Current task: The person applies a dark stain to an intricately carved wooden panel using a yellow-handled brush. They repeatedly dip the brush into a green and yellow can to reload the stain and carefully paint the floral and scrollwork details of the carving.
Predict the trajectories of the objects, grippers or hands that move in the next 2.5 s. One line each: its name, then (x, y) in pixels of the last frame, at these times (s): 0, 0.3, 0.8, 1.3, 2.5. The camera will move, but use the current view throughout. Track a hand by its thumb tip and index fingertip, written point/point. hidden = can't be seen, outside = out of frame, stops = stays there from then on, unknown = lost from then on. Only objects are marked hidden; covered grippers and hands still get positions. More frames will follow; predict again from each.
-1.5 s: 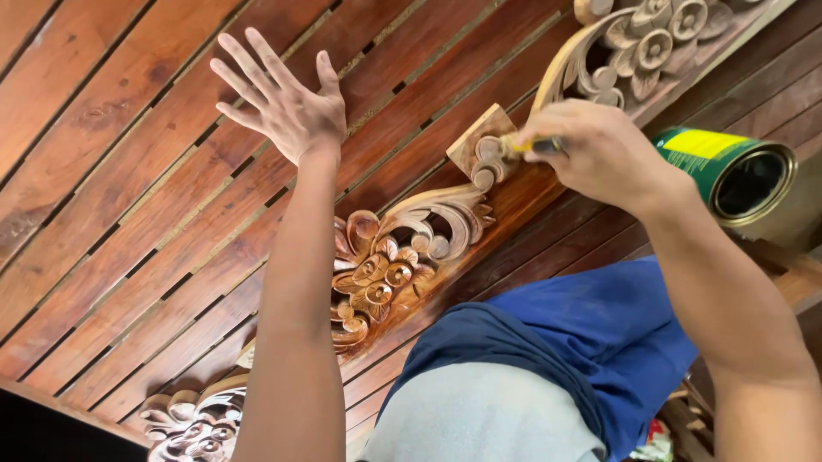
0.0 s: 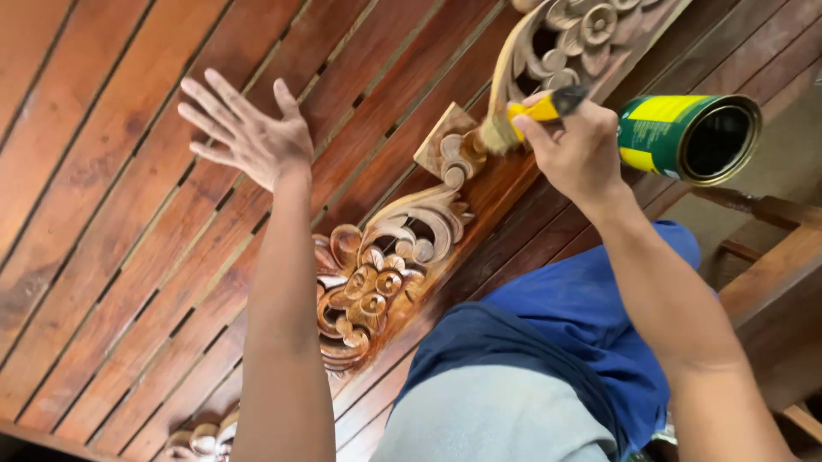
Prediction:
yellow-handled paintbrush: (529, 114) (579, 178) outside (775, 126) outside
right hand: (524, 118)/(532, 111) (564, 168)/(572, 165) outside (762, 128)/(775, 115) outside

